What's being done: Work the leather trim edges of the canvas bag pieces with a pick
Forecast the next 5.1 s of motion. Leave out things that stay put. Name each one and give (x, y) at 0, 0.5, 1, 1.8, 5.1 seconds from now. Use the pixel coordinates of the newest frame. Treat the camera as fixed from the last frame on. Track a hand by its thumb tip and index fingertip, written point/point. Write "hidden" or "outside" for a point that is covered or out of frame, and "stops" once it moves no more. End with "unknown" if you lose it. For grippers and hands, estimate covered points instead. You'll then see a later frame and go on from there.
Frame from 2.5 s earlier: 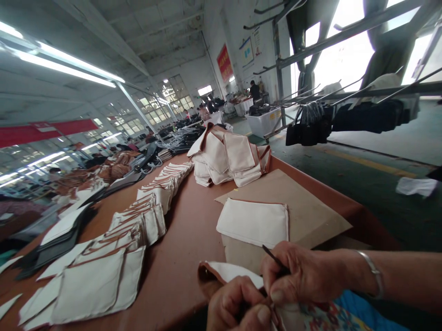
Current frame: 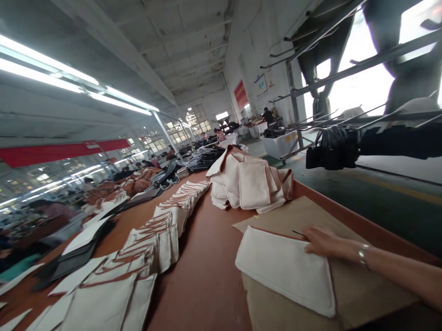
thin dark metal pick: (301, 234) (300, 253) (297, 294) outside (341, 330)
cream canvas bag piece with brown trim: (287, 268) (287, 297) outside outside outside

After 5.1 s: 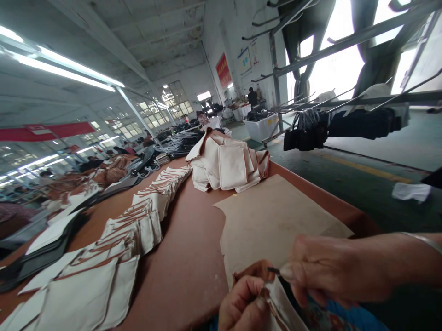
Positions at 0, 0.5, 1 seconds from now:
thin dark metal pick: (276, 270) (282, 283) (282, 278)
right hand: (284, 272)/(316, 312) (304, 288)/(318, 303) (299, 281)/(326, 291)

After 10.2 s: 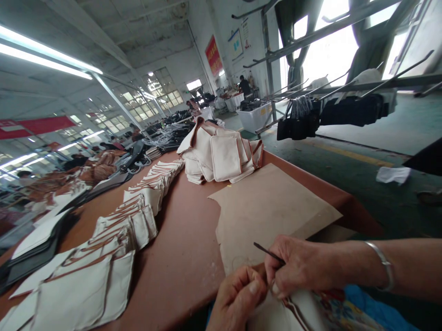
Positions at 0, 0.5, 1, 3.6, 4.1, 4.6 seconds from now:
thin dark metal pick: (269, 253) (271, 256) (271, 251) (282, 259) (283, 247) (281, 223)
cream canvas bag piece with brown trim: (287, 313) (291, 312) (294, 312) (290, 318) (289, 310) (285, 294)
left hand: (265, 287)/(258, 298) (253, 287)/(262, 300) (270, 295)/(263, 296) unknown
right hand: (282, 299)/(275, 296) (285, 296)/(283, 301) (278, 297)/(276, 293) (286, 312)/(296, 306) (285, 298)/(293, 294) (279, 254)/(283, 256)

